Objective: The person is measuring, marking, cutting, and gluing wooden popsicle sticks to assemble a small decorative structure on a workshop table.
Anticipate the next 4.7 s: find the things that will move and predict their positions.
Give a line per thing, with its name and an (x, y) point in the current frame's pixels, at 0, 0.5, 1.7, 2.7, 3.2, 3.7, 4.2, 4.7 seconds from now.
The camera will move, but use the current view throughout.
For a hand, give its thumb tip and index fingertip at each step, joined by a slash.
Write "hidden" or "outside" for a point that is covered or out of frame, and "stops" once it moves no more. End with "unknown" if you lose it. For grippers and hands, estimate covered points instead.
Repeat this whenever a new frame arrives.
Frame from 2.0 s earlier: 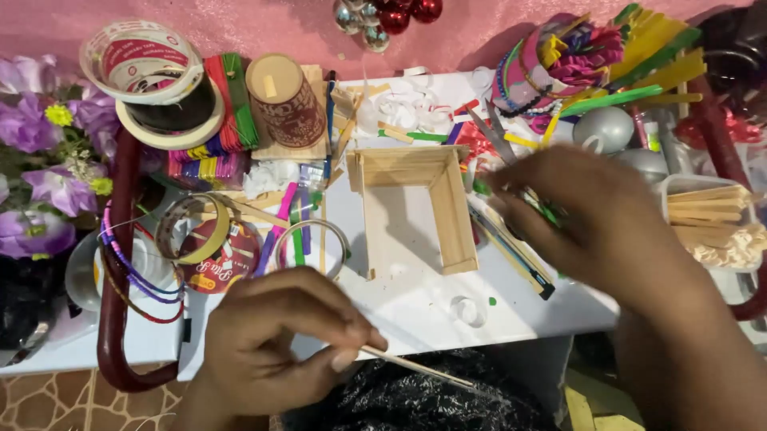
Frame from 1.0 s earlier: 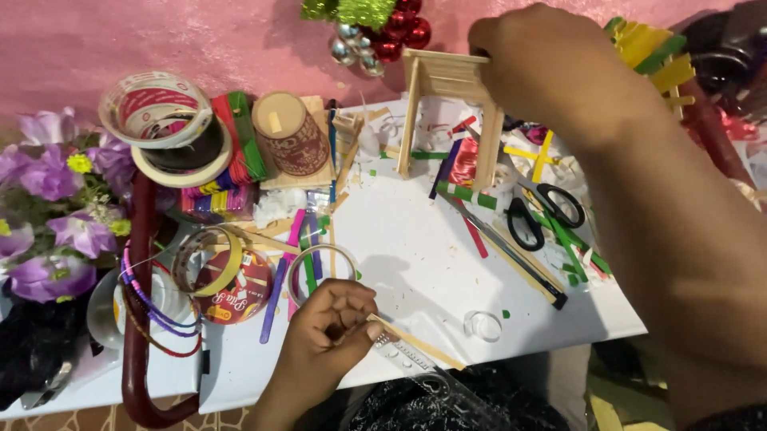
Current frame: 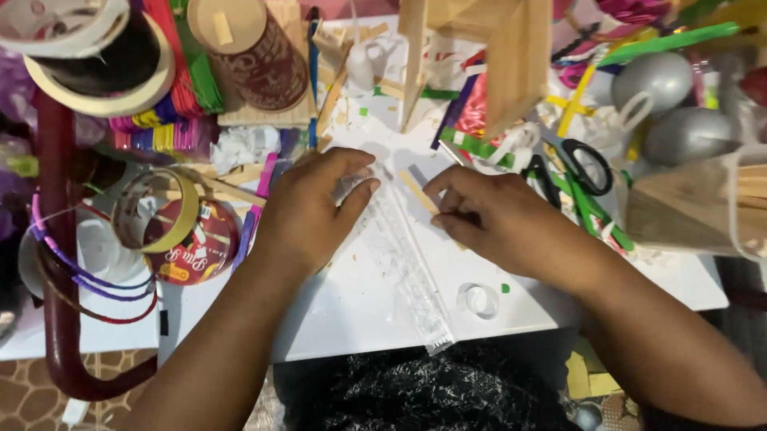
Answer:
thin plain wooden popsicle stick: (429, 206) (403, 215) (398, 195) (399, 202) (406, 192) (411, 190) (413, 199) (412, 197)
clear plastic ruler: (407, 257) (414, 260) (401, 227) (403, 233) (402, 228) (405, 240) (405, 238) (401, 234)
left hand: (371, 184)/(373, 161) (402, 254)/(385, 193) (391, 216)/(386, 171) (404, 222)/(385, 177) (402, 218)/(380, 158) (407, 273)/(371, 158) (402, 256)/(383, 163) (407, 240)/(382, 166)
right hand: (442, 223)/(430, 196) (416, 234)/(399, 215) (409, 246)/(402, 205) (461, 255)/(435, 240) (445, 242)/(429, 225) (431, 237)/(416, 216) (441, 240)/(429, 229) (425, 238)/(411, 206)

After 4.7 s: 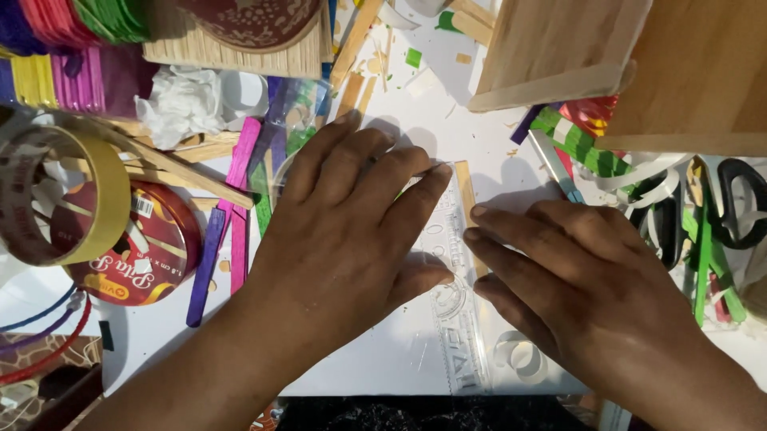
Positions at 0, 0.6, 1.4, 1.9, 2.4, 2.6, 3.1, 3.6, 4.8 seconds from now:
thin plain wooden popsicle stick: (471, 215) (470, 218) (470, 226) (469, 225) (472, 219) (472, 224) (483, 234) (474, 207) (481, 229)
clear plastic ruler: (451, 281) (449, 281) (453, 286) (454, 286) (457, 282) (460, 288) (466, 311) (469, 331) (472, 327)
left hand: (453, 279)/(439, 173) (442, 279)/(457, 191) (441, 267)/(463, 202) (441, 263)/(467, 198) (445, 265)/(468, 198) (445, 272)/(468, 199) (442, 242)/(475, 204) (461, 251)/(457, 232) (457, 254)/(460, 217)
right hand: (480, 280)/(470, 234) (480, 281)/(469, 238) (485, 276)/(474, 243) (483, 278)/(476, 245) (482, 275)/(479, 243) (486, 287)/(480, 248) (493, 341)/(509, 320) (503, 319)/(519, 301) (517, 311)/(522, 299)

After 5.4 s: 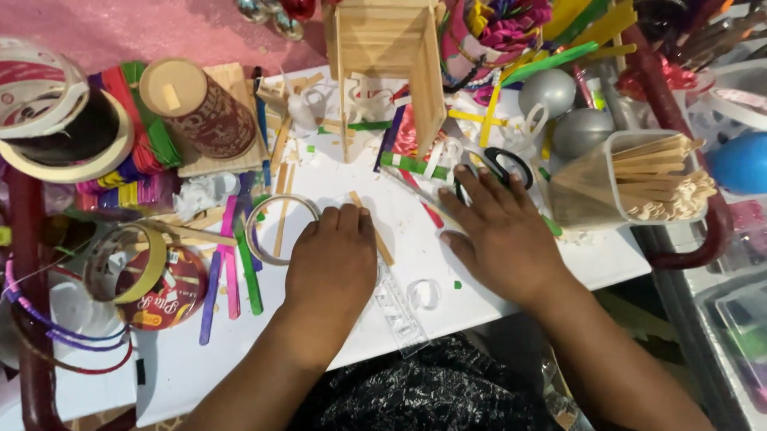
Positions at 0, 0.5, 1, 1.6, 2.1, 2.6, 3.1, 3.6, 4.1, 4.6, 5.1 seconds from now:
clear plastic ruler: (386, 290) (389, 289) (387, 287) (387, 288) (394, 296) (398, 307) (399, 307) (402, 303) (404, 302) (402, 303) (387, 290)
blue pencil: (262, 129) (262, 129) (262, 129) (262, 129) (262, 129) (262, 129) (260, 124) (268, 116) (273, 116) (289, 171) (474, 130)
utility knife with black end: (441, 213) (461, 217) (457, 215) (462, 228) (452, 217) hidden hidden hidden hidden hidden (487, 225)
left hand: (356, 245)/(361, 217) (357, 247)/(363, 218) (352, 233)/(357, 218) (354, 228)/(355, 227) (364, 241)/(367, 220) (368, 237)/(370, 223) (368, 242)/(371, 228) (370, 244)/(376, 232) (368, 246)/(375, 234) (365, 247)/(374, 237) (346, 232)/(353, 229)
right hand: (445, 233)/(440, 193) (461, 231)/(457, 197) (461, 230)/(459, 208) (467, 245)/(475, 227) (416, 241)/(418, 231) (269, 192)/(275, 198) (280, 175)/(279, 181) (291, 165)/(289, 166) (292, 169)/(294, 166) (308, 219)/(312, 208) (461, 226)/(437, 197)

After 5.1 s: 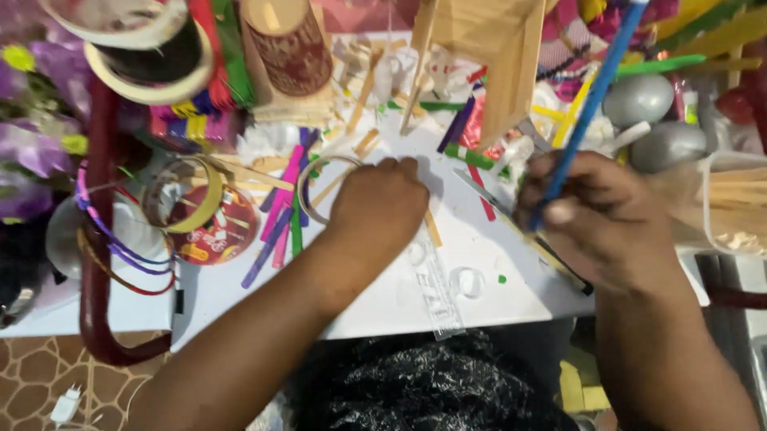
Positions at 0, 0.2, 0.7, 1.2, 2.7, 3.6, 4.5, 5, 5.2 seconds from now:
blue pencil: (587, 114) (566, 198) (541, 205) (515, 232) (493, 224) (496, 224) (499, 226) stops
left hand: (398, 204)/(404, 202) (398, 203)/(402, 207) (429, 215)/(410, 206) (403, 199)/(404, 213) (400, 193)/(405, 215) stops
right hand: (549, 214)/(532, 178) (483, 226)/(490, 214) (463, 232)/(453, 224) (452, 251)/(440, 239) (451, 248)/(446, 240) (449, 246)/(442, 239) (453, 248)/(445, 242) stops

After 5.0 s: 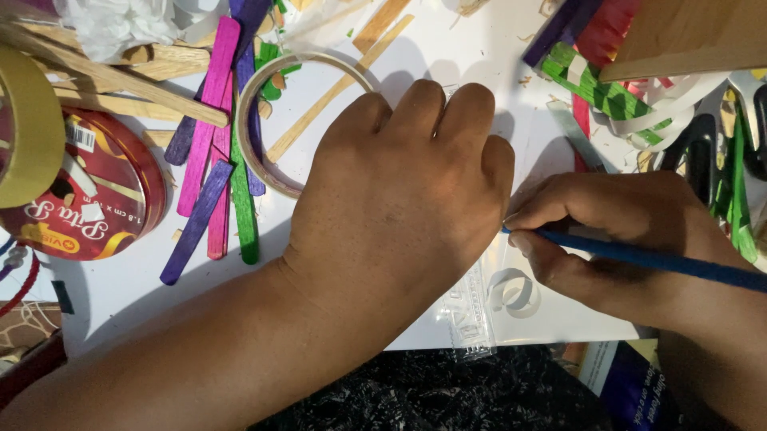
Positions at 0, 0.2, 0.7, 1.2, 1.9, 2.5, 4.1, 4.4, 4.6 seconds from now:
thin plain wooden popsicle stick: hidden hidden hidden hidden (490, 244) (494, 244) (490, 227) (485, 180) (486, 177)
clear plastic ruler: (467, 302) (467, 302) (467, 303) (465, 303) (467, 303) (469, 302) (469, 291) (465, 273) (461, 272)
blue pencil: (641, 256) (641, 258) (642, 258) (642, 260) (646, 261) (650, 258) (668, 259) outside outside
left hand: (444, 141)/(448, 188) (440, 144)/(449, 193) (427, 146)/(446, 197) (435, 144)/(447, 194) (435, 148)/(448, 194) (432, 145)/(448, 193) (427, 146)/(447, 179) (449, 171)/(489, 148) (456, 194)/(476, 176)
right hand: (526, 243)/(515, 231) (522, 251)/(512, 229) (529, 242)/(519, 228) (513, 248)/(502, 235) (513, 250)/(502, 231) (520, 245)/(514, 234) (557, 237)/(547, 230) (763, 185)/(756, 211) (737, 231)/(750, 225)

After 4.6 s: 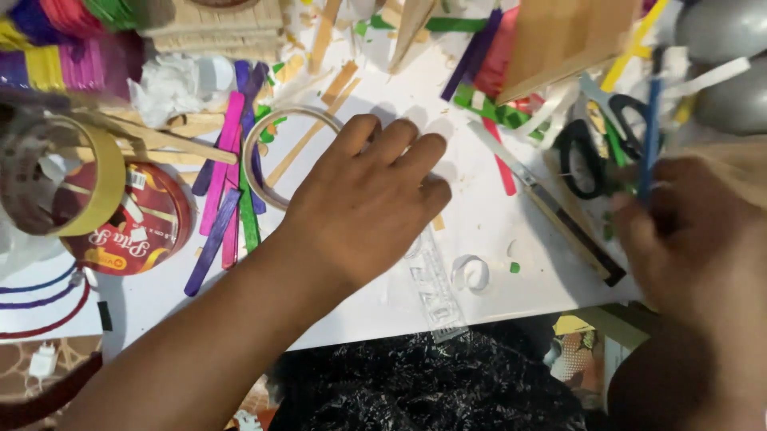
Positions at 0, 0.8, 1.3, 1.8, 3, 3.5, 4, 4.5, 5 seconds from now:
thin plain wooden popsicle stick: (430, 186) (440, 209) (459, 183) (461, 195) (443, 219) (448, 212) (438, 193) stops
clear plastic ruler: (425, 263) (413, 282) stops
blue pencil: (651, 132) (528, 221) stops
black-handled scissors: (603, 134) (603, 118) (660, 179) (574, 227) (515, 243) (505, 242) (495, 232) (491, 233) (489, 230)
left hand: (410, 201)/(424, 187) (436, 218)/(436, 219) (452, 199)/(449, 186) (472, 210)/(477, 191) (467, 225)/(468, 246) (460, 218)/(452, 252) (453, 200)/(436, 236) stops
right hand: (626, 204)/(637, 199) (607, 169)/(633, 93) (672, 209)/(671, 154) (566, 326)/(568, 233) (570, 375)/(491, 271) (575, 355)/(476, 270) (550, 312)/(470, 249) (539, 308)/(474, 250) (525, 304)/(476, 250)

